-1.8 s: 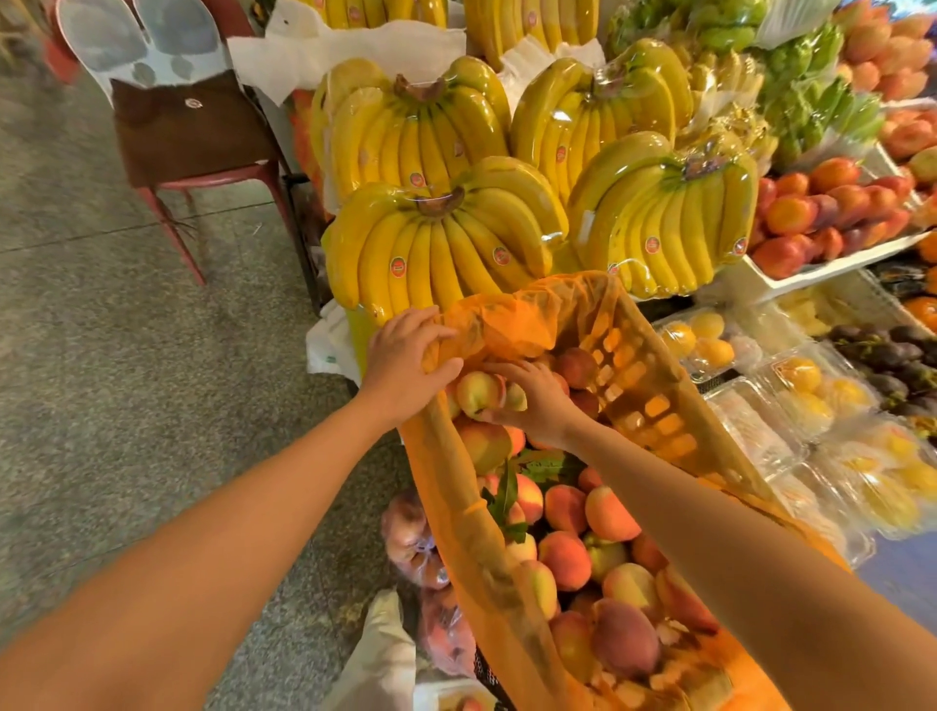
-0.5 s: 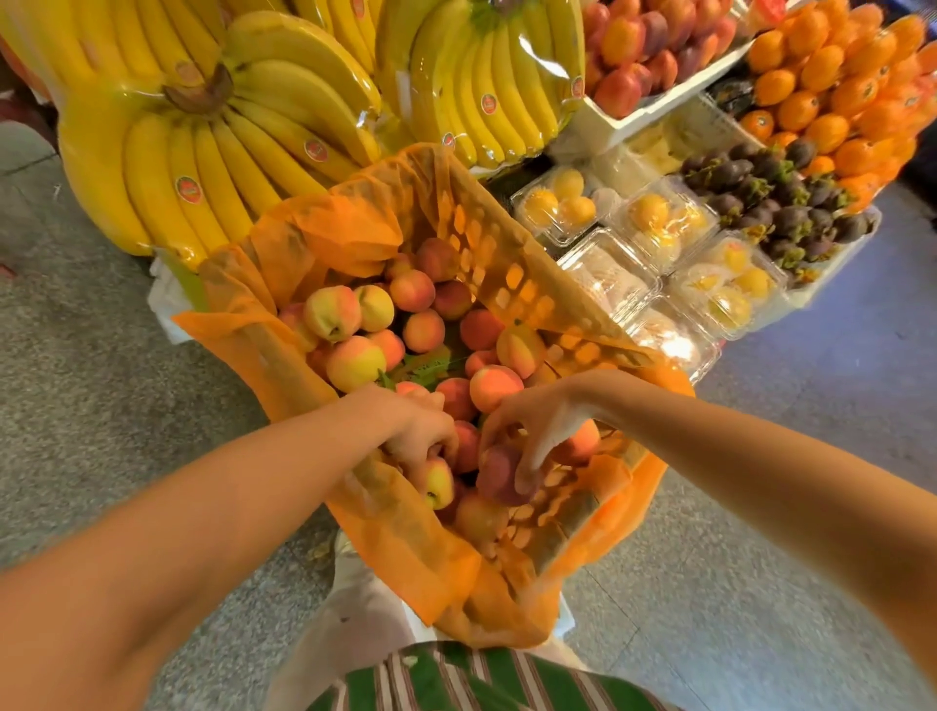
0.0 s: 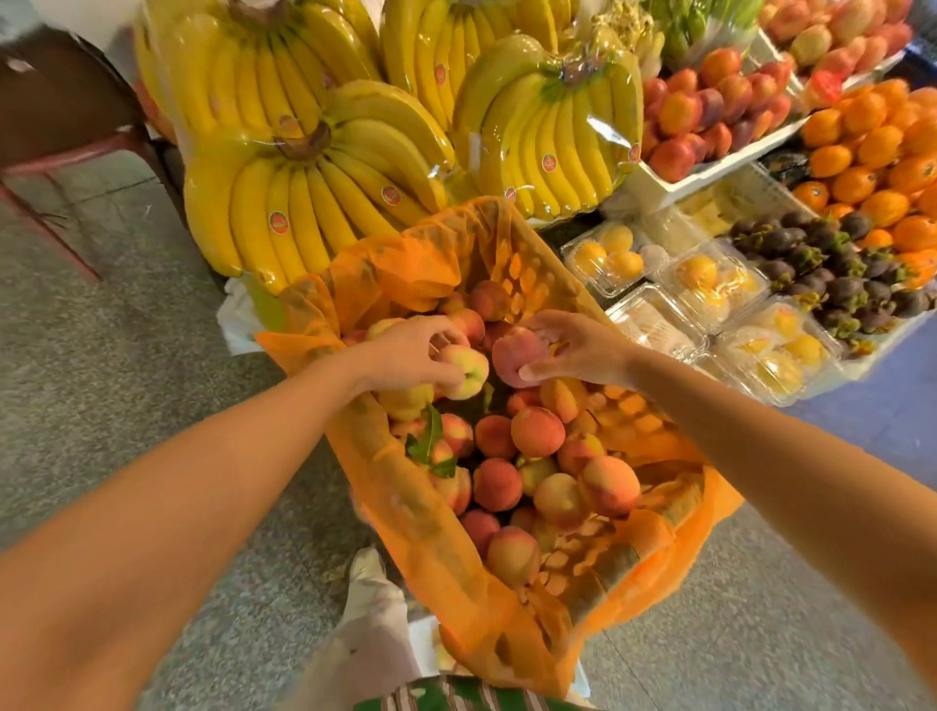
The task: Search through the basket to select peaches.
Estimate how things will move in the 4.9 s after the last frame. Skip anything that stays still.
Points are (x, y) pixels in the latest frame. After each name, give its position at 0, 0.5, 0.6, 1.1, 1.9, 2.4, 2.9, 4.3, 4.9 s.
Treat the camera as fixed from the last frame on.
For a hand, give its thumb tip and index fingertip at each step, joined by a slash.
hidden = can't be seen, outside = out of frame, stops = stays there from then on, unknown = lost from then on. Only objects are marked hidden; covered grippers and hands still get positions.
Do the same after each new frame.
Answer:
pale green-yellow peach: (463, 371) (369, 280) (369, 282) (410, 286) (419, 297) stops
dark red peach: (520, 356) (459, 289) (458, 287) hidden hidden (456, 285) stops
peach with green leaves: (423, 435) (423, 435) (423, 435) (423, 435) (423, 435) (423, 435) (447, 441) (412, 297) (390, 311)
orange-red peach: (537, 431) (537, 431) (537, 431) (537, 431) (537, 431) (537, 431) (530, 434) (496, 346) (487, 390)
left hand: (466, 386)/(468, 352) (374, 278)/(377, 253) (376, 280)/(380, 255) (420, 287)/(405, 261) (367, 287)/(366, 251) (469, 389)/(471, 376) (441, 484)/(456, 443) (414, 283)/(402, 265) (385, 298)/(384, 280)
right hand: (523, 372)/(516, 331) (455, 301)/(472, 263) (456, 296)/(469, 261) (421, 314)/(420, 264) (424, 307)/(430, 270) (503, 403)/(492, 373) (531, 457)/(505, 406) (493, 370)/(495, 323) (483, 409)/(480, 361)

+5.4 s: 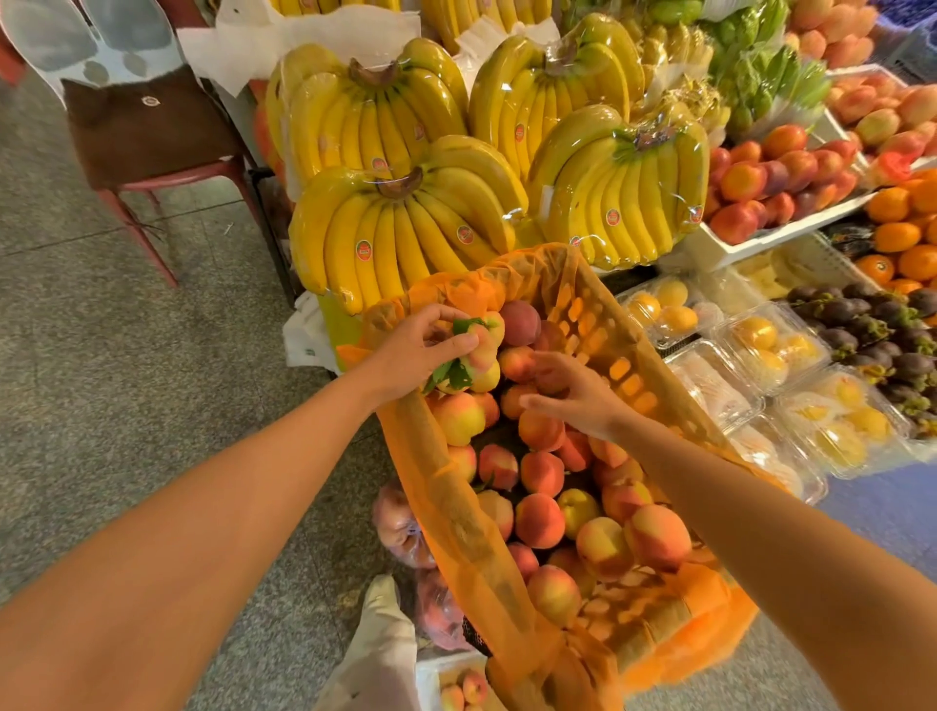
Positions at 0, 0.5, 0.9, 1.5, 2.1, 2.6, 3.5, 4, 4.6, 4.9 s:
peach with green leaves: (473, 349) (517, 395) (501, 417) (502, 404) stops
large orange-pink peach: (657, 537) (657, 537) (657, 537) (657, 537) (648, 529) (669, 521) (640, 447) (561, 386) stops
yellow-orange peach: (605, 547) (605, 547) (605, 547) (605, 547) (605, 547) (606, 541) (563, 454) (480, 365) (498, 362) (526, 353)
left hand: (477, 335)/(472, 319) (483, 347)/(478, 341) (449, 363)/(450, 333) (448, 366)/(451, 350) (579, 517)/(582, 499) (608, 560)/(602, 510) (575, 468)/(557, 427) (492, 371)/(475, 336) (517, 368)/(489, 336) (505, 334)/(496, 323)
right hand: (518, 399)/(525, 356) (513, 420)/(512, 373) (501, 435)/(495, 391) (515, 392)/(515, 381) (669, 549)/(620, 503) (689, 550)/(649, 488) (652, 471)/(637, 416) (559, 401)/(563, 362) (514, 389)/(507, 329) (526, 374)/(526, 329)

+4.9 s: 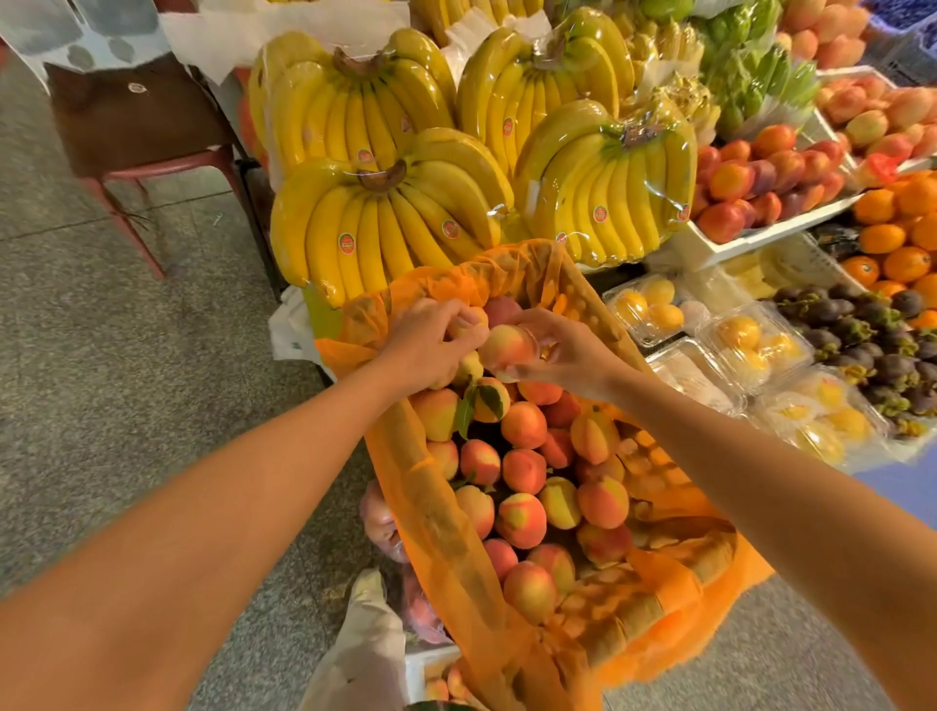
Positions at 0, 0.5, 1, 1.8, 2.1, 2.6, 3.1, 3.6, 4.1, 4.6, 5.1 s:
yellow-orange peach: (507, 349) (533, 345) (520, 359) stops
red peach with yellow streak: (521, 520) (521, 520) (521, 520) (523, 518) (522, 517) (517, 520) (535, 422) (460, 324) (469, 335) (449, 366) (417, 378)
red and yellow peach: (603, 501) (603, 501) (603, 501) (598, 501) (598, 514) (598, 511) (586, 436) (550, 334) stops
left hand: (485, 330)/(476, 319) (434, 315)/(424, 278) (444, 333)/(441, 305) (531, 526)/(548, 499) (527, 528)/(539, 498) (527, 532)/(545, 486) (549, 432)/(532, 407) (459, 320)/(457, 312) (471, 335)/(462, 320) (409, 317)/(407, 305) (390, 349)/(380, 298)
right hand: (506, 371)/(507, 325) (525, 363)/(530, 319) (522, 388)/(519, 333) (600, 521)/(579, 471) (599, 536)/(581, 481) (601, 529)/(586, 478) (590, 454)/(584, 409) (549, 347)/(550, 307) (531, 328)/(530, 295) (443, 395)/(447, 332) (416, 410)/(408, 351)

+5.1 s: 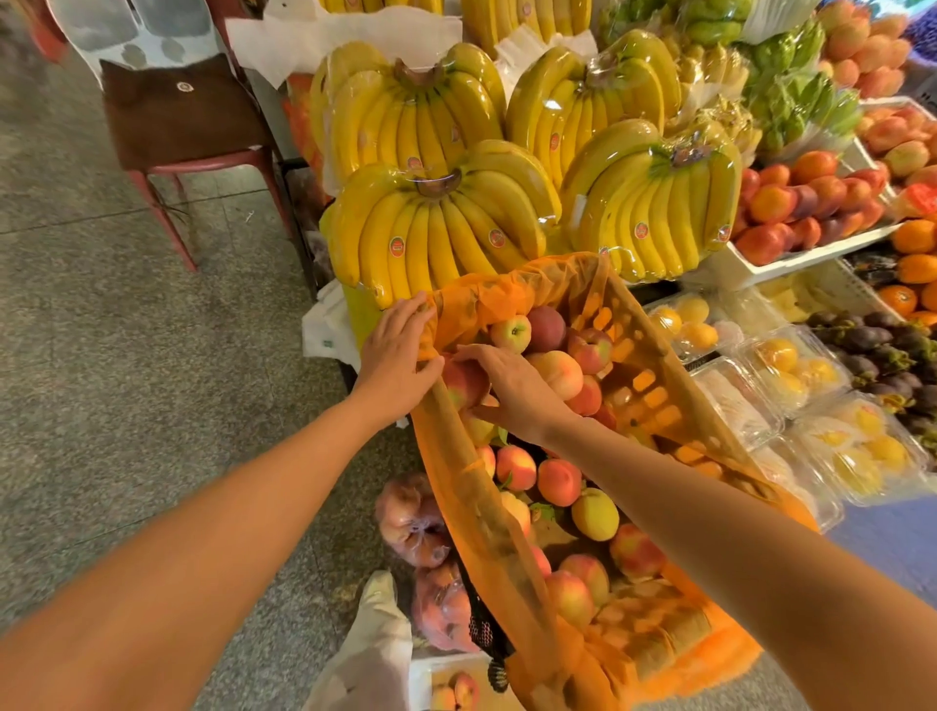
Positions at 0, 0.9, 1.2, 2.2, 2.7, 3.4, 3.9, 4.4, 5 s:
crimson and cream peach: (514, 513) (514, 513) (514, 513) (514, 513) (513, 525) (544, 482) (565, 405) (493, 334) (498, 329)
pink and yellow peach: (568, 598) (568, 598) (568, 598) (568, 598) (564, 601) (611, 518) (626, 439) (589, 334) (584, 306)
left hand: (441, 352)/(433, 301) (441, 352)/(433, 304) (441, 352)/(433, 304) (560, 523)/(563, 507) (495, 530)/(533, 521) (541, 505)/(563, 470) (582, 402)/(579, 394) (524, 338)/(493, 311) (520, 323)/(504, 316)
right hand: (463, 413)/(457, 355) (470, 419)/(451, 361) (464, 419)/(453, 363) (616, 528)/(600, 493) (574, 600)/(550, 564) (612, 537)/(600, 490) (621, 465)/(620, 409) (575, 352)/(594, 314) (579, 316)/(588, 286)

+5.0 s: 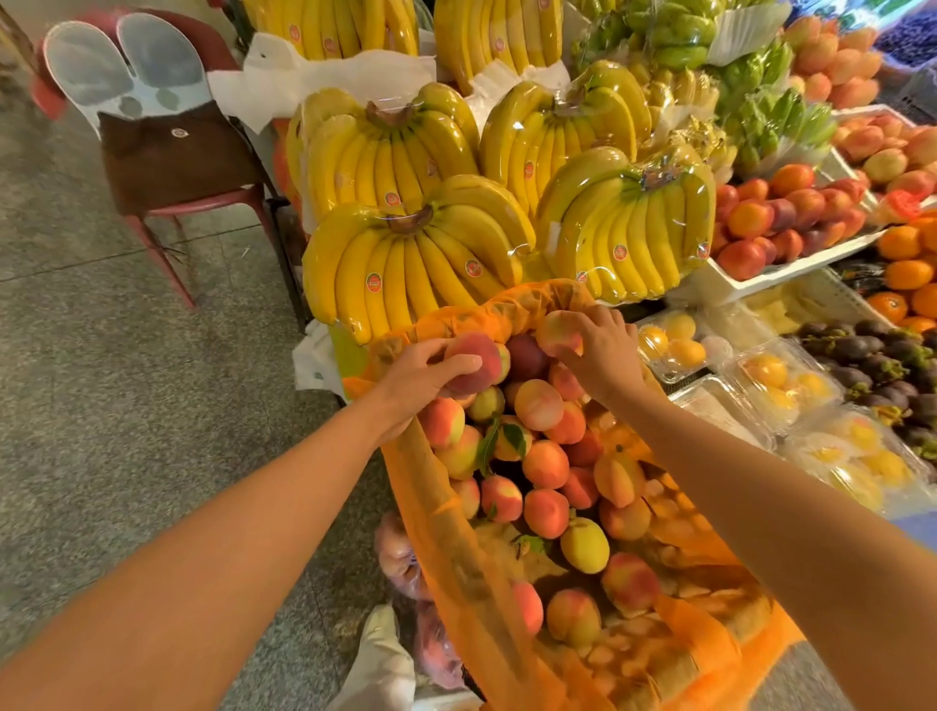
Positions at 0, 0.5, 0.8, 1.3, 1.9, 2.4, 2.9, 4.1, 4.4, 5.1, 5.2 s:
crimson and cream peach: (470, 364) (519, 358) (526, 355) stops
pink-red peach: (527, 607) (527, 607) (527, 607) (527, 607) (527, 607) (520, 612) (521, 582) (412, 357) (420, 362) (425, 365) (442, 376)
red and green-yellow peach: (572, 617) (572, 617) (572, 617) (572, 617) (572, 617) (565, 615) (565, 615) (500, 408) (507, 422) (491, 405) (491, 405)
left hand: (487, 358)/(476, 349) (492, 347)/(485, 336) (431, 356)/(428, 327) (436, 357)/(434, 331) (544, 586)/(538, 566) (522, 621)/(537, 586) (523, 596)/(538, 573) (439, 365)/(429, 327) (446, 369)/(433, 330) (449, 373)/(430, 333) (467, 382)/(443, 342)
right hand: (556, 343)/(564, 313) (505, 387)/(513, 326) (514, 379)/(521, 328) (521, 370)/(530, 321) (587, 601)/(573, 569) (569, 631)/(549, 584) (573, 644)/(549, 592) (495, 431)/(501, 382) (505, 445)/(507, 395) (501, 411)/(497, 361) (490, 409)/(498, 346)

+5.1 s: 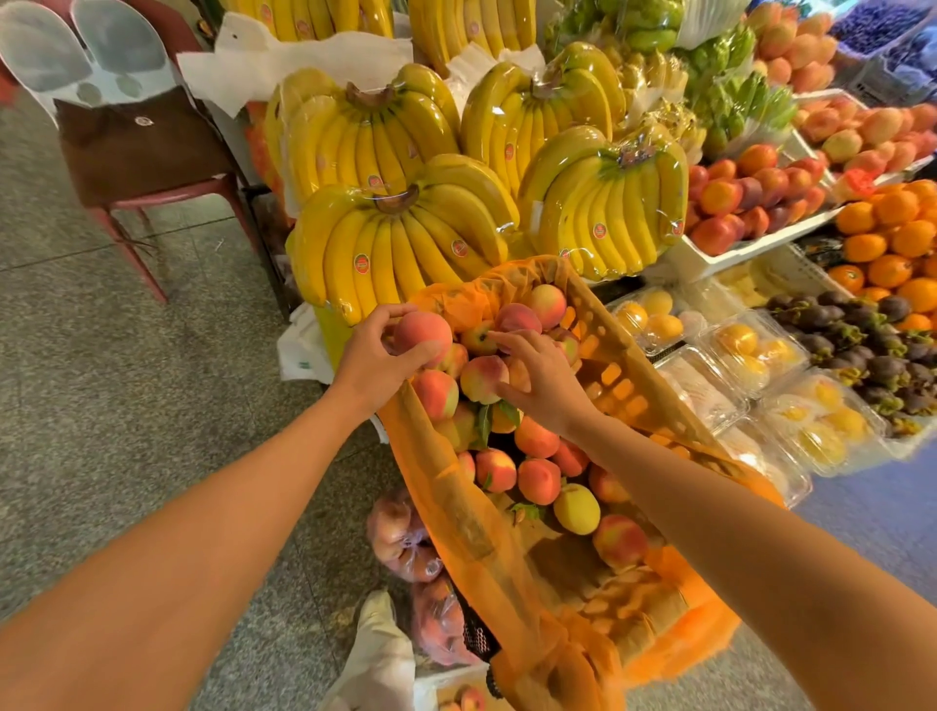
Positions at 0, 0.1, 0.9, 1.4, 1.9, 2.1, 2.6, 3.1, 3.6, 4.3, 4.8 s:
pink-red peach: (422, 336) (438, 346) (502, 507) (496, 514) (490, 520) (490, 520) (490, 520) (490, 520) (490, 520) (490, 520) hidden
yellow-green peach: (577, 509) (577, 509) (577, 509) (577, 509) (577, 509) (579, 509) (581, 512) (609, 442) (607, 402) (620, 406) (618, 400)
left hand: (445, 342)/(424, 306) (463, 350)/(437, 315) (458, 402)/(456, 392) (460, 404)/(454, 396) (591, 504)/(599, 476) (581, 525)/(597, 484) (576, 531)/(599, 489) (605, 450)/(607, 427) (603, 419)/(598, 377) (589, 444)/(604, 396) (620, 548)/(639, 521)
right hand: (494, 382)/(489, 334) (485, 379)/(490, 318) (500, 531)/(479, 495) (516, 502)/(504, 478) (696, 453)/(686, 423) (691, 475)/(689, 425) (698, 471)/(692, 421) (695, 474)/(692, 422) (684, 464)/(685, 408) (687, 468)/(690, 408) (699, 481)/(702, 424)

